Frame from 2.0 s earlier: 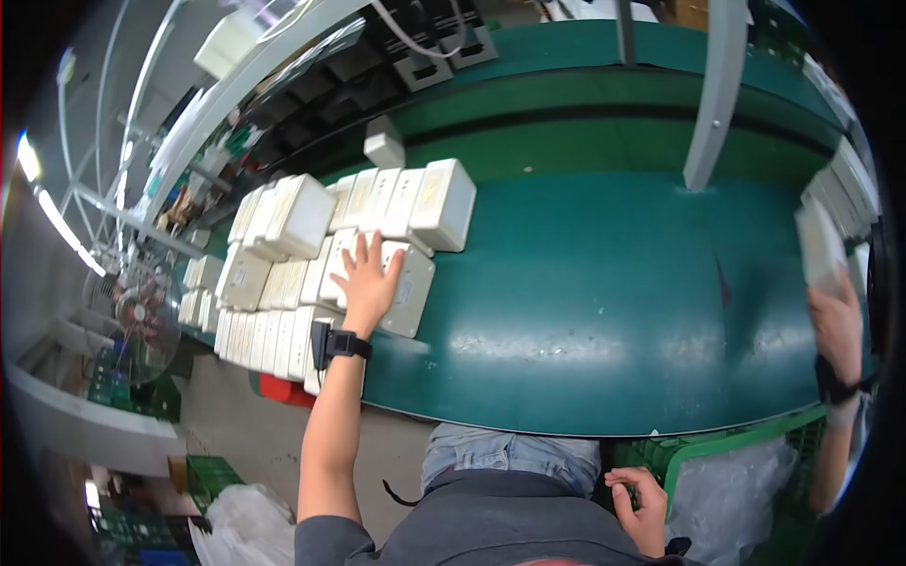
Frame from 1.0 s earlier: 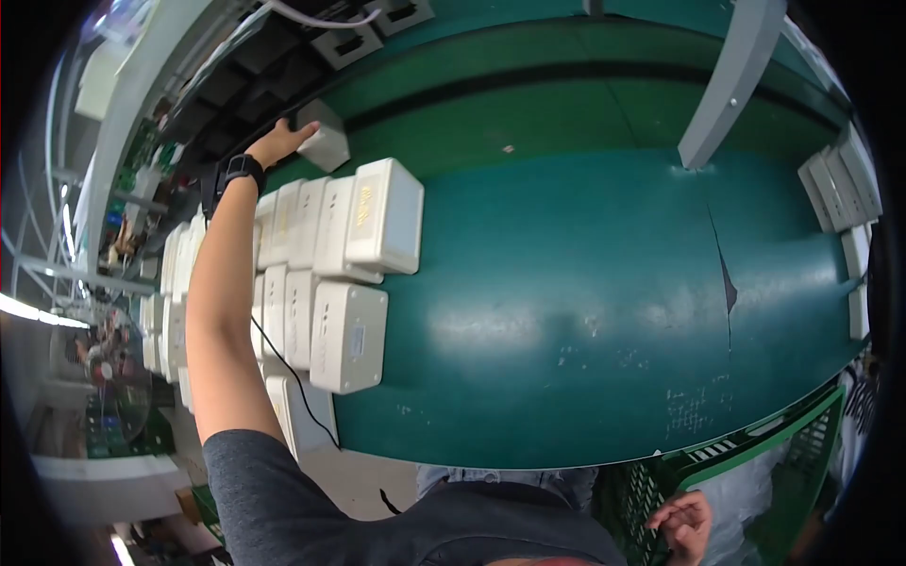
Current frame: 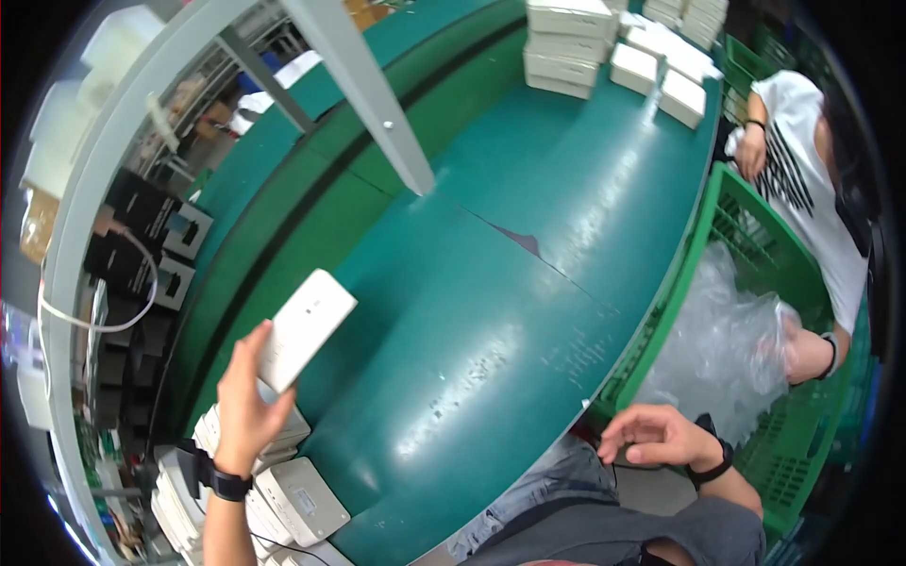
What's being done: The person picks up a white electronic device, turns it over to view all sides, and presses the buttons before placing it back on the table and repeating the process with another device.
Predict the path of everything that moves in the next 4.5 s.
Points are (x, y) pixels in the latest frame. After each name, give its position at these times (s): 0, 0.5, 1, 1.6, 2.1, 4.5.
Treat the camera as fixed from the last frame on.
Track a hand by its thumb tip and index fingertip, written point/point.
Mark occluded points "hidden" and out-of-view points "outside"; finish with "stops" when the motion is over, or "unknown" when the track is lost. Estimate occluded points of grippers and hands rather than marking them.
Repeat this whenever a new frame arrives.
white box-shaped speaker with screen: (304, 330) (402, 344) (411, 337) (406, 344) stops
left hand: (284, 384)/(262, 319) (391, 395)/(358, 324) (411, 357)/(374, 335) (426, 373)/(369, 307) unknown
right hand: (626, 456)/(608, 432) (618, 461)/(597, 442) (613, 463)/(593, 446) (607, 447)/(591, 439) (612, 446)/(598, 440) (608, 451)/(591, 446)

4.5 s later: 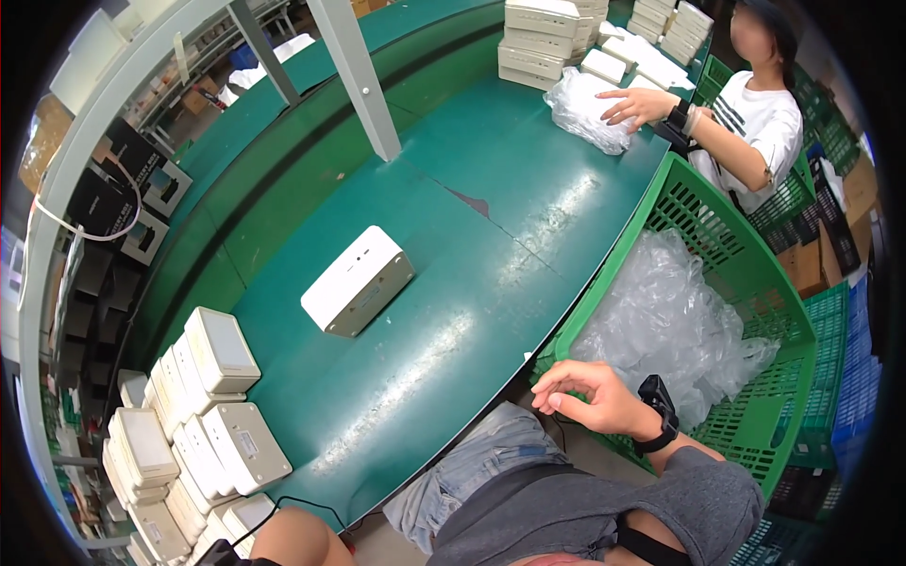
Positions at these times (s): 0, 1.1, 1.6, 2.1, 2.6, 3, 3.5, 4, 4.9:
white box-shaped speaker with screen: (358, 282) (358, 282) (358, 282) (358, 282) (358, 282) (358, 282) (358, 282) (358, 282) (349, 305)

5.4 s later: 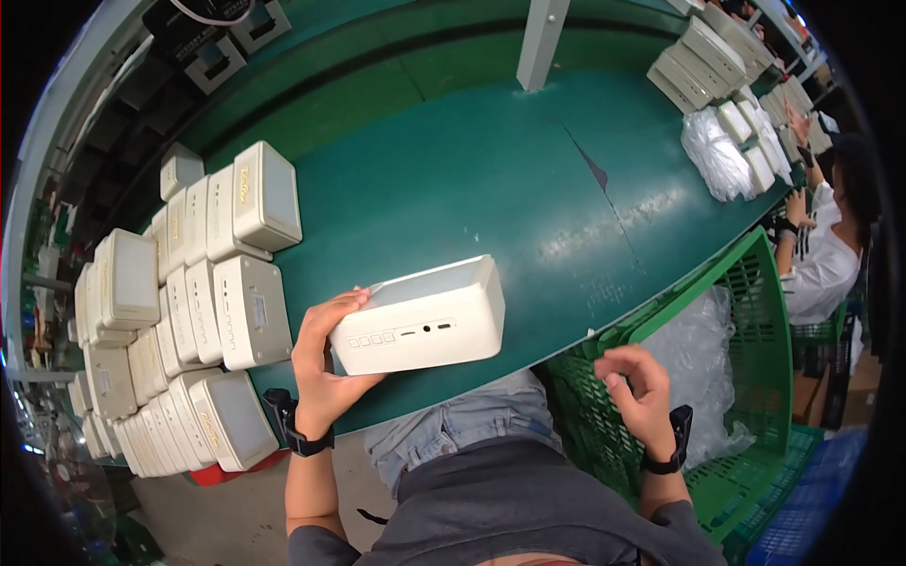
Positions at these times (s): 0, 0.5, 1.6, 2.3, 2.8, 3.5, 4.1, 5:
white box-shaped speaker with screen: (419, 317) (470, 370) (463, 360) (461, 359) (461, 362) (463, 362) (463, 362) (436, 351)
left hand: (393, 356)/(355, 300) (427, 401)/(409, 358) (523, 397)/(529, 334) (527, 397)/(531, 341) (520, 393)/(529, 342) (520, 399)/(528, 349) (519, 400)/(527, 349) (464, 412)/(401, 373)
right hand: (607, 380)/(606, 355) (535, 408)/(547, 346) (512, 397)/(520, 338) (523, 386)/(520, 334) (525, 382)/(519, 339) (523, 379)/(517, 338) (533, 380)/(521, 340) (569, 329)/(517, 322)

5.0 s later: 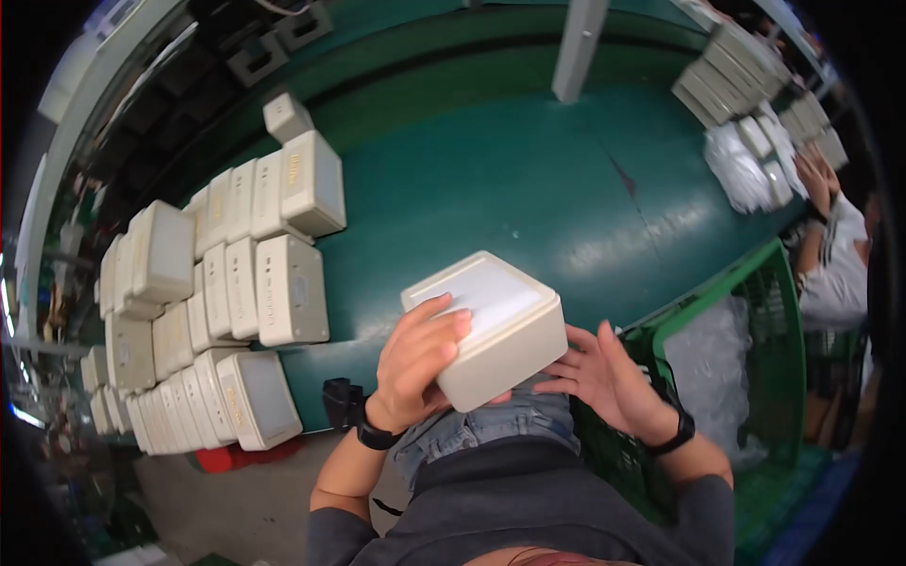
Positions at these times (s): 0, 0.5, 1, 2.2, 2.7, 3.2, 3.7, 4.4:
white box-shaped speaker with screen: (486, 328) (495, 286) (458, 311) (518, 329) (459, 289) (481, 290) (471, 319) (529, 306)
left hand: (503, 394)/(454, 344) (462, 382)/(397, 268) (399, 313)/(434, 266) (505, 355)/(486, 297) (396, 284)/(450, 272) (420, 282)/(473, 270) (370, 362)/(438, 265) (514, 365)/(416, 254)
right hand: (603, 320)/(553, 316) (540, 339)/(535, 269) (525, 368)/(527, 274) (541, 354)/(572, 228) (563, 321)/(559, 243) (541, 361)/(523, 299) (568, 333)/(526, 270) (509, 387)/(523, 281)

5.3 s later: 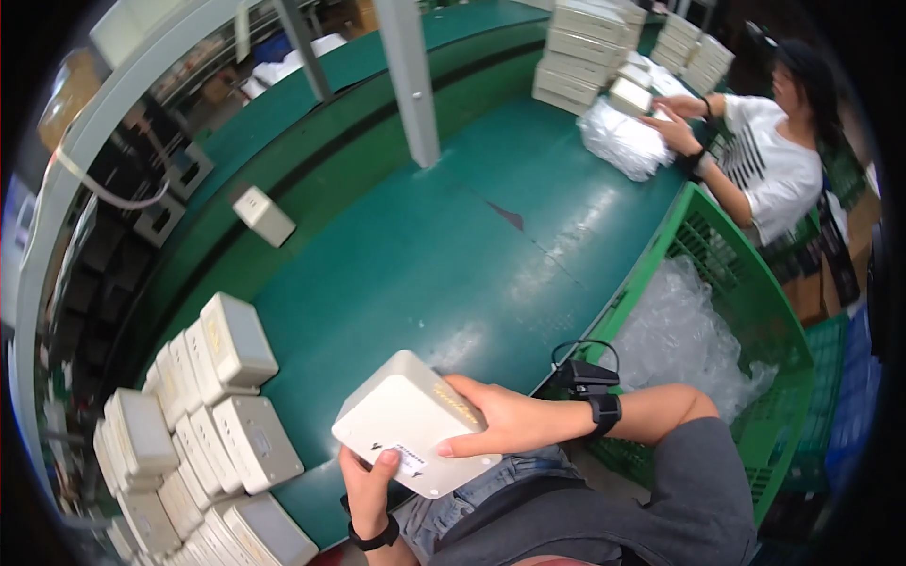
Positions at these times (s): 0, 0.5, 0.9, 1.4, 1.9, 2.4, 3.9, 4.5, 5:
white box-shaped speaker with screen: (415, 424) (424, 482) (448, 373) (574, 157) (555, 166) stops
white box-shaped speaker with screen: (263, 216) (263, 216) (263, 216) (263, 216) (263, 216) (290, 189) (310, 453) (292, 433) (294, 439)
left hand: (380, 452)/(371, 416) (361, 532)/(335, 463) outside unknown
right hand: (445, 457)/(427, 398) (468, 504)/(423, 445) (468, 367)/(456, 347) (575, 166)/(585, 141) (316, 251)/(304, 204) (296, 185)/(322, 154) (417, 472)/(375, 383) (410, 356)/(386, 346) (405, 346)/(381, 358)

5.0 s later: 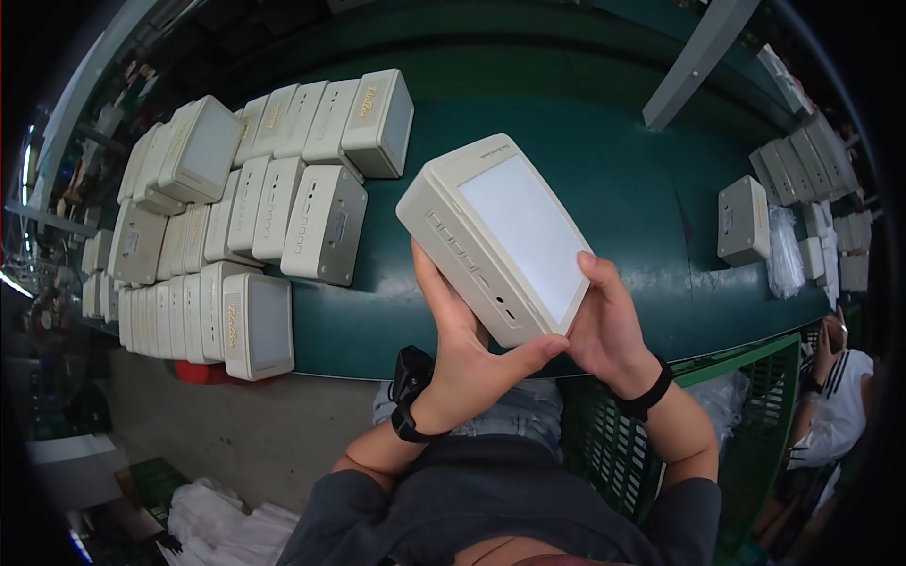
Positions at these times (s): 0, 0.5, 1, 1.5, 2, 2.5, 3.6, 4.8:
white box-shaped speaker with screen: (495, 241) (488, 256) (477, 259) (492, 263) (482, 295) (514, 256) (519, 252) (483, 251)
left hand: (561, 339)/(431, 218) (463, 294)/(386, 208) (456, 289)/(390, 217) (370, 257)/(384, 186) (373, 246)/(430, 217) (423, 236)/(457, 226) (429, 232)/(506, 218) (508, 293)/(407, 218)
right hand: (591, 245)/(535, 238) (583, 267)/(543, 238) (581, 268)/(543, 239) (562, 305)/(567, 228) (535, 348)/(551, 232) (597, 281)/(572, 218) (578, 247)/(535, 246) (524, 320)/(535, 241)

